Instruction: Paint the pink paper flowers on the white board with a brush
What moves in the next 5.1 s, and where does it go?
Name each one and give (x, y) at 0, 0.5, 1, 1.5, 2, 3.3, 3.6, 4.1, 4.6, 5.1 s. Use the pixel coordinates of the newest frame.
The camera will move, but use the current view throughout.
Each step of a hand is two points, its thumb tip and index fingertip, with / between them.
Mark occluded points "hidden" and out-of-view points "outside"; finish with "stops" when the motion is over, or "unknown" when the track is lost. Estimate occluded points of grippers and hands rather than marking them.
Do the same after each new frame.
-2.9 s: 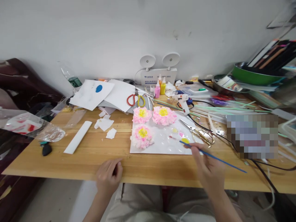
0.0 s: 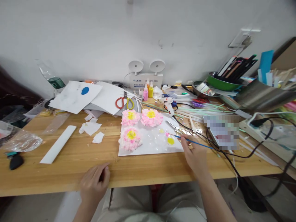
blue-handled paintbrush: (191, 141) (190, 140) (165, 141) (166, 145) (165, 146) (164, 145) (164, 146) (162, 146) (166, 149) (166, 149)
right hand: (182, 138)/(180, 138) (183, 137)/(180, 137) (158, 139)/(156, 140) (159, 144)/(156, 143) (158, 144)/(155, 145) (158, 143)/(154, 143) (158, 144)/(154, 142) (156, 145)/(153, 145) (159, 146)/(157, 146) (159, 146)/(156, 145)

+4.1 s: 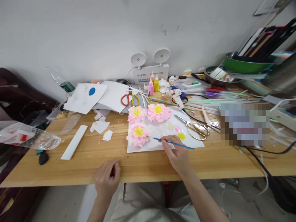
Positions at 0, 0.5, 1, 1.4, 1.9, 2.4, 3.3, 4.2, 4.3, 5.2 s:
blue-handled paintbrush: (171, 142) (175, 146) (175, 145) (210, 139) (206, 138) (171, 128) (171, 128) (173, 130) (172, 131) (170, 133)
right hand: (164, 141)/(161, 141) (168, 143)/(165, 143) (168, 143)/(165, 141) (199, 133)/(195, 132) (197, 134)/(193, 133) (165, 128)/(161, 128) (164, 127)/(161, 129) (165, 128)/(162, 130) (166, 130)/(163, 132) (164, 132)/(161, 132)

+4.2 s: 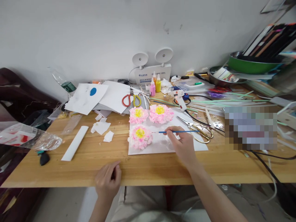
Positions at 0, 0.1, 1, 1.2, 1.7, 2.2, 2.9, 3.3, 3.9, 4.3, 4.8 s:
blue-handled paintbrush: (176, 132) (175, 133) (173, 135) (173, 135) (171, 132) (168, 127) (173, 126) (216, 136) (213, 137) (169, 120) (161, 119)
right hand: (168, 131)/(165, 132) (168, 132)/(165, 134) (167, 134)/(163, 134) (166, 134)/(162, 134) (164, 131)/(160, 131) (162, 126)/(158, 128) (167, 126)/(163, 128) (206, 132)/(202, 133) (201, 133)/(197, 133) (162, 120)/(160, 123) (157, 119)/(154, 122)

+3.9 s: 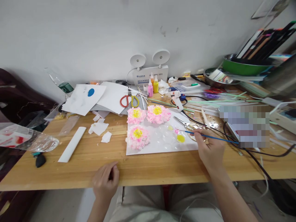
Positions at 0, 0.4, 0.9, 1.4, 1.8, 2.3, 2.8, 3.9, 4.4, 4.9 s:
blue-handled paintbrush: (208, 136) (165, 120) (159, 119) (159, 119) (164, 119) (164, 120) (164, 120) (162, 121) stops
right hand: (196, 132)/(193, 133) (159, 121)/(157, 123) (154, 119)/(152, 123) (156, 120)/(153, 123) (158, 120)/(155, 123) (158, 122)/(156, 123) (159, 121)/(156, 125) (155, 122)/(153, 123) (155, 123)/(152, 125) (156, 125)/(153, 124)

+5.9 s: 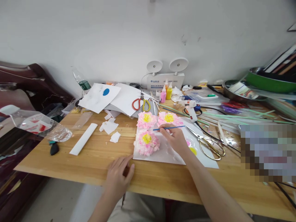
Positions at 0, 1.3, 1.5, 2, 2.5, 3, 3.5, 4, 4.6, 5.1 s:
blue-handled paintbrush: (166, 128) (166, 126) (166, 127) (169, 128) (165, 129) (209, 131) (224, 150) (216, 141) (161, 124) (165, 126)
right hand: (162, 129)/(159, 129) (162, 127)/(159, 126) (162, 127)/(159, 126) (163, 128)/(160, 129) (162, 129)/(159, 129) (201, 129)/(199, 128) (211, 146)/(207, 145) (210, 138)/(206, 138) (156, 124)/(154, 128) (159, 125)/(157, 128)

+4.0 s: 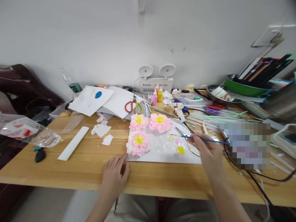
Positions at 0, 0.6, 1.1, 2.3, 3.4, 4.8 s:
blue-handled paintbrush: (199, 139) (152, 125) (155, 127) (151, 129) (150, 129) (146, 129)
right hand: (194, 136)/(191, 137) (147, 126)/(146, 129) (150, 127)/(148, 129) (147, 129)/(145, 131) (145, 129)/(142, 131) (142, 129)/(139, 130)

